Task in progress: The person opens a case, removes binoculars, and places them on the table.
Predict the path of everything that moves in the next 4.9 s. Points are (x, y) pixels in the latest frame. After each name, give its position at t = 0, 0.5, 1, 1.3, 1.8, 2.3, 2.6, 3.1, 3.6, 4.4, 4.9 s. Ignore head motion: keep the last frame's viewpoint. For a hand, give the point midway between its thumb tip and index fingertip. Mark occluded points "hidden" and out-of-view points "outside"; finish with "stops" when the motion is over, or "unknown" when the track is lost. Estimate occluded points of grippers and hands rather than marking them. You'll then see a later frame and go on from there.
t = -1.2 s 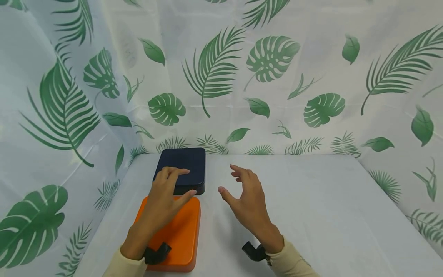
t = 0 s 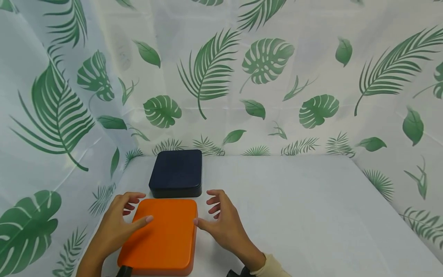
left hand: (158, 204) (152, 211) (149, 215) (150, 216) (149, 216) (149, 217) (148, 216) (147, 216) (145, 216) stops
right hand: (207, 204) (202, 212) (198, 218) (198, 220) (198, 222) (198, 223) (199, 223) (199, 222) (198, 220) stops

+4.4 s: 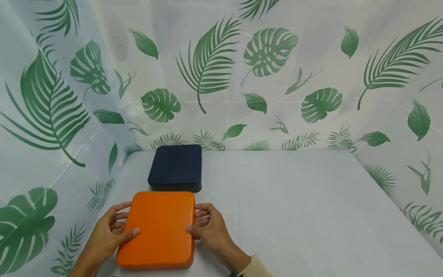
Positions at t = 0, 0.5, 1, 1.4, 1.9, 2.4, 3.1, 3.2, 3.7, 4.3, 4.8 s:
orange square lid: (156, 227) (157, 226) (169, 224) (187, 223) (206, 222) (221, 222) (239, 224) (242, 224) (253, 225) (253, 228) (251, 229)
left hand: (144, 212) (142, 212) (154, 210) (172, 206) (191, 206) (205, 206) (223, 210) (225, 210) (236, 211) (236, 214) (235, 216)
right hand: (198, 216) (198, 213) (210, 211) (226, 210) (244, 213) (257, 213) (275, 215) (277, 215) (289, 217) (286, 220) (284, 222)

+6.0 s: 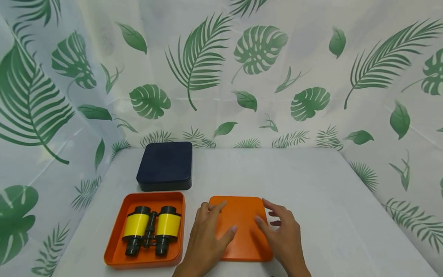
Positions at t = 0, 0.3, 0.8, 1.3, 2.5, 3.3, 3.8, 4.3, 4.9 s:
left hand: (239, 213) (238, 207) (212, 202) (181, 202) (151, 221) (150, 222) (147, 224) (143, 226) (142, 224)
right hand: (265, 207) (254, 202) (231, 201) (206, 203) (167, 220) (168, 220) (169, 219) stops

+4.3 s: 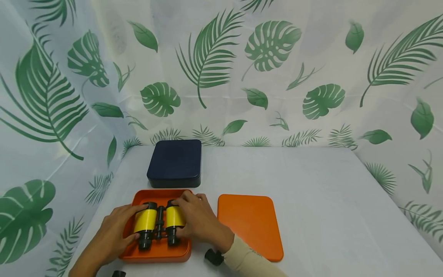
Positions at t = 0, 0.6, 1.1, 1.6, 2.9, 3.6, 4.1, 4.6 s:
yellow and black binoculars: (160, 222) (159, 221) (162, 213) (185, 214) (248, 215) (276, 220) (293, 223) (306, 226)
left hand: (153, 222) (152, 221) (152, 212) (174, 211) (236, 209) (265, 213) (281, 216) (296, 217)
right hand: (181, 217) (180, 215) (185, 207) (207, 209) (268, 212) (298, 217) (315, 220) (330, 224)

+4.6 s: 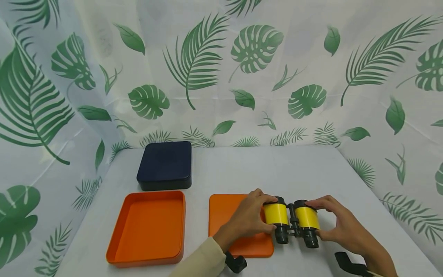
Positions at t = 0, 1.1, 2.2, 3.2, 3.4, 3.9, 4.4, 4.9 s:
yellow and black binoculars: (293, 220) (307, 221) stops
left hand: (284, 213) (299, 215) (262, 173) (192, 158) (180, 154) (159, 154) stops
right hand: (316, 217) (329, 219) (278, 176) (216, 160) (206, 158) (196, 158) stops

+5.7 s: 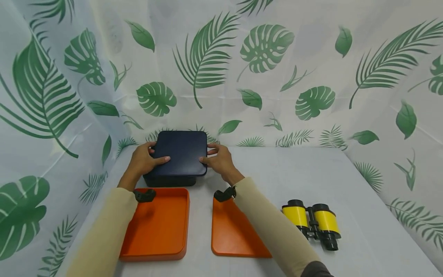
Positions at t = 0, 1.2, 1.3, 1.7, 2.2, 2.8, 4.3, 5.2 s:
navy blue square lid: (179, 153) (228, 158) (230, 158) (236, 161) (239, 165) stops
left hand: (170, 149) (218, 155) (220, 155) (225, 159) (228, 164) (227, 164) (178, 151) (175, 159)
right hand: (211, 152) (258, 158) (259, 159) (264, 161) (266, 164) (266, 167) (193, 154) (182, 159)

